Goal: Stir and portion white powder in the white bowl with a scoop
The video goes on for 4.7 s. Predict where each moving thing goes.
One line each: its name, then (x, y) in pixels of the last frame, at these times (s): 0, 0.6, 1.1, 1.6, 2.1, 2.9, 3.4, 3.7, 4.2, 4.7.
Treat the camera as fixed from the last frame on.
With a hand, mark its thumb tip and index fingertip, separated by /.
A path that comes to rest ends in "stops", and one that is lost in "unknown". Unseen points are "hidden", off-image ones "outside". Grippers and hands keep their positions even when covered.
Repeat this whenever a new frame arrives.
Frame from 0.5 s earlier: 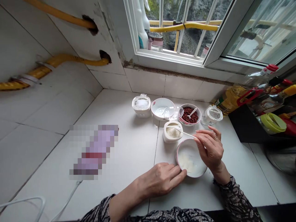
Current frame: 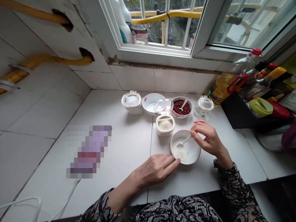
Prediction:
small white plastic scoop: (185, 141) (187, 142) (188, 143) (183, 125) (178, 122) (186, 144) (190, 138) (183, 124) (176, 122) (187, 135)
right hand: (191, 132)/(193, 140) (192, 131)/(195, 140) (193, 129)/(198, 141) (194, 120)/(192, 129) (186, 126)/(184, 130) (190, 134)/(194, 142) (196, 125)/(198, 137) (195, 118)/(192, 127) (183, 124)/(181, 128) (198, 127)/(198, 136)

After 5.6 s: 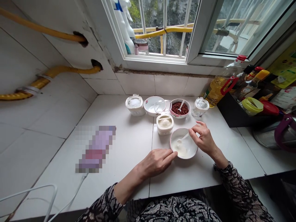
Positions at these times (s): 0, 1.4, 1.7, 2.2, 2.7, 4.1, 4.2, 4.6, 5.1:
small white plastic scoop: (184, 138) (184, 124) (174, 117) (182, 117) (183, 135) (177, 116) (174, 116) (172, 123) (175, 123)
right hand: (189, 129)/(192, 138) (193, 115)/(194, 126) (181, 113)/(181, 119) (193, 111)/(190, 121) (187, 128)/(190, 135) (187, 109)/(186, 119) (180, 114)/(180, 121) (178, 124)/(177, 128) (186, 123)/(185, 128)

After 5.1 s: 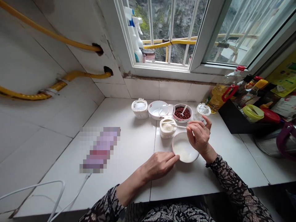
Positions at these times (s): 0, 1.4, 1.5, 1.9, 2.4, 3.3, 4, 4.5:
small white plastic scoop: (179, 126) (190, 149) (190, 149) (192, 150) (187, 140) (182, 140) (184, 141) (183, 143)
right hand: (189, 127)/(187, 132) (199, 156)/(201, 163) (200, 156)/(202, 163) (200, 158)/(202, 166) (194, 143)/(197, 149) (186, 140)/(190, 145) (189, 135)/(190, 142) (188, 135)/(190, 143)

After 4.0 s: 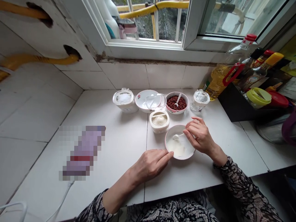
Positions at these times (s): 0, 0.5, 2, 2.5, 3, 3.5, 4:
small white plastic scoop: (179, 136) (178, 138) (174, 120) (178, 142) (178, 140) (178, 139) (180, 136)
right hand: (185, 129)/(187, 136) (183, 129)/(186, 138) (186, 116)/(187, 125) (178, 132)/(182, 138) (182, 128)/(184, 135) (182, 128)/(184, 136) (187, 123)/(187, 132)

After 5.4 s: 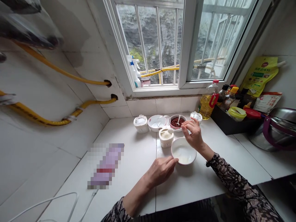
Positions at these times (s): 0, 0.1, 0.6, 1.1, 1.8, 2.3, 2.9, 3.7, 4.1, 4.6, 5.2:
small white plastic scoop: (176, 129) (181, 134) (179, 148) (181, 143) (180, 134) (171, 130) (180, 150) (183, 145) (179, 129) (173, 129) (178, 149)
right hand: (183, 126)/(182, 132) (186, 126)/(187, 134) (179, 141)/(183, 148) (184, 133)/(189, 144) (185, 124)/(187, 135) (177, 128)/(179, 133) (179, 142)/(184, 149) (186, 133)/(191, 144) (185, 122)/(186, 132) (179, 126)/(180, 132) (178, 143)/(182, 150)

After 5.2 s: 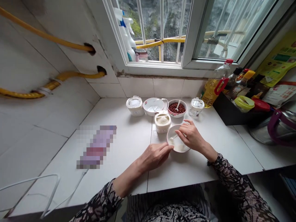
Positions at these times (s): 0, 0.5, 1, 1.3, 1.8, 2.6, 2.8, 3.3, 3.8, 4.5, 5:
small white plastic scoop: (175, 137) (179, 133) (181, 124) (171, 114) (179, 126) (179, 133) (181, 131) (174, 112) (176, 121) (180, 135) (180, 135)
right hand: (176, 130)/(179, 137) (185, 123)/(189, 134) (188, 113)/(190, 125) (177, 109)/(179, 116) (185, 117)/(188, 126) (185, 121)/(189, 133) (186, 119)/(189, 132) (182, 106)/(183, 115) (185, 113)/(186, 123) (182, 127)/(185, 135) (184, 126)/(188, 135)

